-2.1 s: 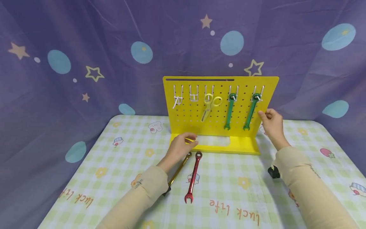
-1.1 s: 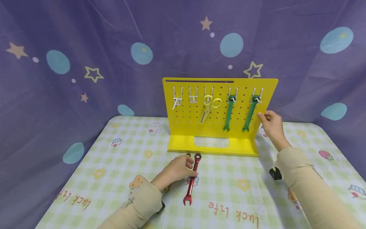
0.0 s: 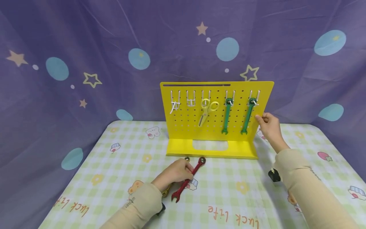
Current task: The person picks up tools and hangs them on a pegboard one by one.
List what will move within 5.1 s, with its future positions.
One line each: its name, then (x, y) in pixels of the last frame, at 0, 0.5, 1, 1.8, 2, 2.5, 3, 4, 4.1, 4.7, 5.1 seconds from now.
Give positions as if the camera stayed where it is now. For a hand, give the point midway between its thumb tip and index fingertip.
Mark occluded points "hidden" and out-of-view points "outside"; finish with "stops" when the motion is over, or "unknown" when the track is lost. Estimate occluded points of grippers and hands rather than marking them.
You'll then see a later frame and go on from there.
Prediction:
red wrench: (189, 179) (191, 174) (191, 167) (189, 154) (189, 149) (188, 133) (188, 124) (188, 119) (188, 119) (190, 118) (191, 116)
left hand: (190, 176) (192, 169) (192, 162) (190, 151) (189, 146) (187, 130) (187, 122) (186, 116) (187, 115) stops

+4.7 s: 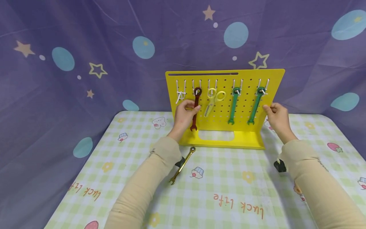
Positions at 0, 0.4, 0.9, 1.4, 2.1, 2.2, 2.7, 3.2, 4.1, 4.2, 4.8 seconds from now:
left hand: (194, 105) (194, 105) (192, 107) (190, 113) (185, 127) (185, 129) (183, 140) (181, 150) (183, 159) stops

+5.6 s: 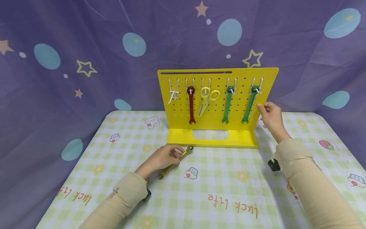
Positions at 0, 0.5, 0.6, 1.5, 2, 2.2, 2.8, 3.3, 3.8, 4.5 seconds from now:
gold wrench: (176, 162) (175, 153) (174, 151) (170, 137) (167, 130) (165, 126) (166, 121) (169, 118) (172, 113) (174, 109)
left hand: (178, 158) (177, 148) (176, 146) (170, 130) (166, 122) (164, 119) (164, 115) (166, 112) (169, 107) (171, 103)

